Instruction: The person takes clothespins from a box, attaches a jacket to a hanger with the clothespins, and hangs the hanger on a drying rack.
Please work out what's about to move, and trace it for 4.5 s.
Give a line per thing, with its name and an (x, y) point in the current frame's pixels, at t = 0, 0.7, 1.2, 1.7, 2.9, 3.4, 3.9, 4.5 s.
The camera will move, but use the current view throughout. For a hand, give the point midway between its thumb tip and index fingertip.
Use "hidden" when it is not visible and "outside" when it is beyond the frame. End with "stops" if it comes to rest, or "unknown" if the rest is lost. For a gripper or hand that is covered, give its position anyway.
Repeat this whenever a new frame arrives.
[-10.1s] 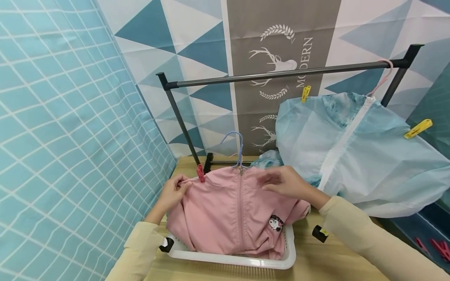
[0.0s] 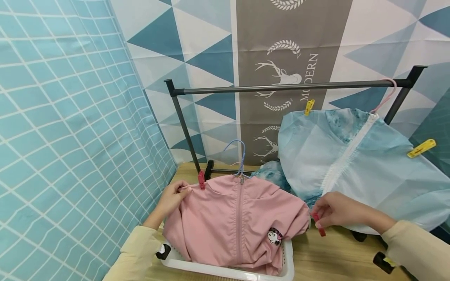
red clothespin: (319, 224) (301, 196) (294, 186) (289, 185) (281, 191) (282, 190) (282, 187) (286, 181)
left hand: (186, 190) (185, 190) (185, 190) (185, 190) (184, 191) (183, 191) (183, 188) (171, 182)
right hand: (313, 225) (296, 196) (291, 184) (288, 182) (279, 187) (280, 202) (280, 199) (284, 194)

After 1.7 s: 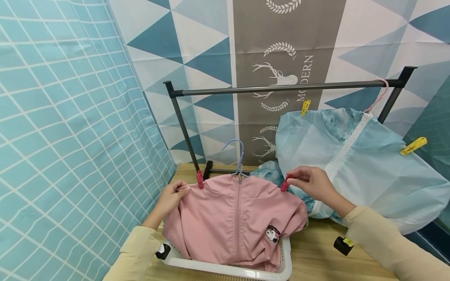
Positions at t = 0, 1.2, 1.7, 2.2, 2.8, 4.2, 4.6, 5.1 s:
pink jacket on blue hanger: (236, 218) (236, 219) (236, 218) (236, 217) (237, 214) (262, 166) (279, 169) (285, 177)
red clothespin: (286, 183) (278, 189) (280, 188) (280, 185) (283, 179) (334, 120) (348, 125) (353, 132)
left hand: (184, 190) (183, 190) (182, 190) (182, 187) (171, 182) (208, 214) (232, 232) (251, 237)
right hand: (285, 181) (276, 185) (277, 200) (278, 198) (281, 192) (327, 134) (342, 136) (346, 144)

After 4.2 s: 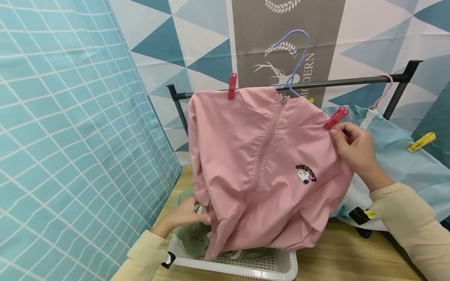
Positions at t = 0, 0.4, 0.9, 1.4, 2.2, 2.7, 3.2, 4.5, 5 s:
pink jacket on blue hanger: (264, 165) (281, 168) (289, 176) (291, 177) (335, 146) (353, 157) (342, 168) (341, 171) (341, 171)
red clothespin: (336, 118) (351, 122) (356, 129) (361, 133) (441, 107) outside (414, 134) (406, 144) (406, 144)
green jacket on pink hanger: (211, 238) (211, 238) (211, 238) (211, 238) (211, 238) (211, 238) (211, 238) (211, 238) (240, 209)
left hand: (212, 214) (237, 232) (256, 237) (252, 230) (270, 179) (287, 172) (280, 182) (196, 185) (190, 190)
right hand: (329, 132) (346, 134) (350, 141) (355, 147) (429, 121) (441, 137) (413, 146) (394, 155) (325, 179)

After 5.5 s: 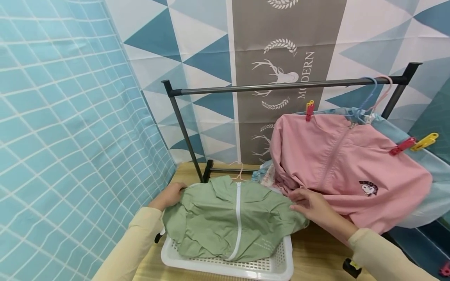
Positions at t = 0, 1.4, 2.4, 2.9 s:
right hand: (286, 203) (282, 198) (284, 193) (284, 194)

